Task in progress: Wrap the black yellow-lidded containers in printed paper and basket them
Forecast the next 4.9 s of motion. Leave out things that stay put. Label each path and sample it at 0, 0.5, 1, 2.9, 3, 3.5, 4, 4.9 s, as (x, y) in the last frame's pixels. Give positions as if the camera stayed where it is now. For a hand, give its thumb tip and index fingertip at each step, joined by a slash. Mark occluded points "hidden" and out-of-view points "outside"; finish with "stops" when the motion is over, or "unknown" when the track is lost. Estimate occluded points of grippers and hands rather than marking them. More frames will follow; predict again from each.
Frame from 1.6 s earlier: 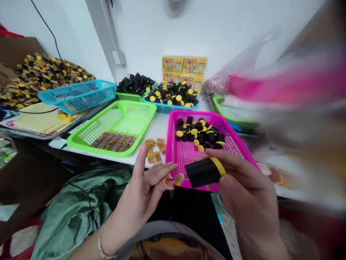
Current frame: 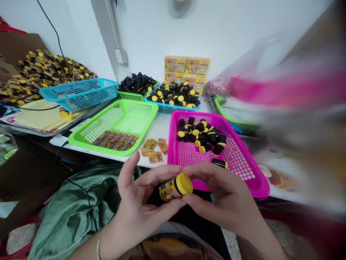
black container with yellow lid: (177, 186) (174, 183) (176, 191) (140, 133) stops
black container with yellow lid: (220, 164) (220, 164) (220, 164) (222, 167) (233, 173) (226, 191) (221, 180) (183, 185)
yellow printed paper sleeve: (155, 157) (155, 157) (155, 157) (155, 155) (155, 157) (153, 167) (171, 181) (169, 189)
left hand: (181, 202)/(138, 155) (186, 191)/(149, 142) (196, 207)/(182, 150) (158, 170)/(161, 165) (151, 172)/(160, 167) (150, 168)/(156, 163) (167, 182)/(169, 157) (184, 201)/(180, 163)
right hand: (185, 196)/(183, 173) (182, 193)/(175, 175) (176, 211)/(176, 194) (220, 171)/(215, 157) (231, 179)/(226, 165) (222, 198)/(231, 187) (221, 179)/(222, 160) (182, 196)/(184, 173)

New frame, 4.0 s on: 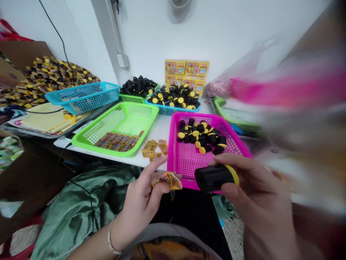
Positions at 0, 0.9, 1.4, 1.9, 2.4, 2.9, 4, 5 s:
black container with yellow lid: (216, 178) (180, 184) (174, 176) (168, 180) (167, 183) (166, 186) (173, 182) (171, 175)
yellow printed paper sleeve: (170, 181) (168, 188) (167, 180) (164, 186) hidden hidden (172, 189) (139, 137)
left hand: (166, 182)/(168, 157) (183, 201)/(179, 162) (178, 187)/(156, 147) (188, 190)/(173, 155) (183, 194)/(175, 154) (188, 198)/(172, 152) (191, 219)/(167, 144) (188, 196)/(165, 151)
right hand: (217, 178)/(218, 159) (180, 195)/(182, 173) (173, 188)/(184, 157) (173, 193)/(169, 176) (169, 198)/(166, 184) (169, 203)/(163, 190) (183, 186)/(175, 180) (177, 190)/(168, 177)

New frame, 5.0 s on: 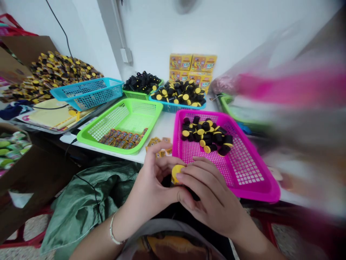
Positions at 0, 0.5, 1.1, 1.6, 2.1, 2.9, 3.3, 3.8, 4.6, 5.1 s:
black container with yellow lid: (178, 176) (136, 119) (138, 126) (140, 131) stops
black container with yellow lid: hidden hidden (209, 149) (220, 168) (221, 190) (213, 174) (195, 175) (193, 178) (193, 182) (194, 186)
yellow printed paper sleeve: (145, 136) (136, 121) (138, 127) (140, 131) stops
yellow printed paper sleeve: hidden (159, 156) (159, 156) (160, 155) (160, 156) (177, 183) (174, 180) (173, 187) (170, 186) (174, 188)
left hand: (194, 197)/(171, 150) (142, 119)/(140, 119) (145, 129)/(144, 125) (153, 173)/(163, 163) (154, 161)/(161, 165) (169, 179)/(166, 147) (169, 181)/(152, 147) (172, 196)/(147, 156) (175, 187)/(145, 144) (174, 193)/(138, 151)
right hand: (183, 190)/(174, 177) (216, 152)/(211, 145) (210, 149)/(205, 152) (224, 172)/(218, 157) (225, 196)/(221, 178) (213, 174)/(217, 155) (198, 178)/(197, 159) (197, 174)/(193, 163) (200, 178)/(194, 172) (198, 179)/(198, 178)

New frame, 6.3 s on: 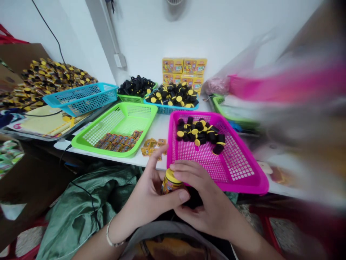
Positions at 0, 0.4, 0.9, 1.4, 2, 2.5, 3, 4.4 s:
black container with yellow lid: (172, 182) (171, 208) (170, 182) (169, 190) (164, 178) (130, 128) hidden (129, 131)
black container with yellow lid: (218, 149) (218, 149) (218, 149) (218, 149) (218, 149) (217, 148) (212, 147) (193, 161)
yellow printed paper sleeve: (170, 186) hidden hidden hidden (162, 183) (130, 129) hidden (129, 131)
yellow printed paper sleeve: (153, 155) (153, 155) (153, 155) (153, 155) (153, 155) (153, 155) (153, 155) (176, 176)
right hand: (176, 197)/(170, 177) (169, 246)/(174, 201) (175, 194)/(166, 185) (177, 198)/(171, 191) (175, 190)/(168, 181) (213, 143)/(213, 141) (210, 149)/(209, 151) (201, 151)/(198, 147)

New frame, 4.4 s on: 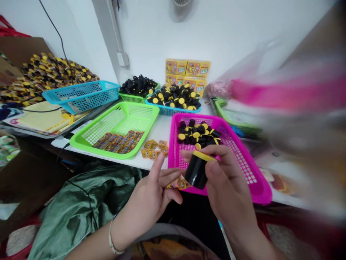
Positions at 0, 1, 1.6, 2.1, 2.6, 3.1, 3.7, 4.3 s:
black container with yellow lid: (199, 170) (173, 181) (175, 201) (172, 194) (130, 125) (128, 128) (125, 131) (125, 131)
black container with yellow lid: hidden (215, 152) (215, 152) (215, 152) (215, 152) (213, 149) (219, 162) (226, 185)
yellow printed paper sleeve: (179, 183) (165, 187) (174, 207) (144, 150) (131, 128) (129, 129) (125, 131) (125, 131)
left hand: (179, 190)/(159, 151) (179, 191)/(139, 143) unknown
right hand: (208, 160)/(204, 154) (181, 189)/(185, 188) (177, 216)/(175, 188) (179, 202)/(175, 195) (208, 159)/(211, 144) (207, 146)/(206, 142) (216, 165)/(216, 162) (225, 189)/(230, 177)

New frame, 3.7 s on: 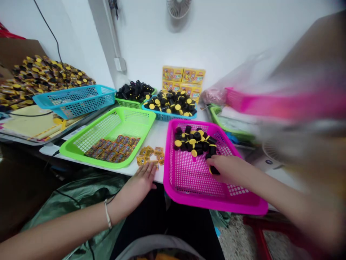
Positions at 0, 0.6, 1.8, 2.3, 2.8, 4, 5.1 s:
black container with yellow lid: (215, 170) (223, 198) (184, 190) (177, 195) (177, 193) (173, 211) (174, 220)
yellow printed paper sleeve: (152, 164) (152, 165) (172, 203) (169, 203) (175, 204) (167, 220) hidden
left hand: (148, 179)/(156, 170) (145, 173)/(153, 172) (180, 205)/(131, 150) (184, 209)/(136, 150) (183, 208)/(153, 153) (198, 239)/(187, 181) outside/(198, 184)
right hand: (213, 173)/(212, 170) (221, 202)/(227, 189) (185, 200)/(200, 202) (182, 207)/(180, 193) (182, 204)/(180, 174) (178, 229)/(176, 215) (188, 241)/(174, 231)

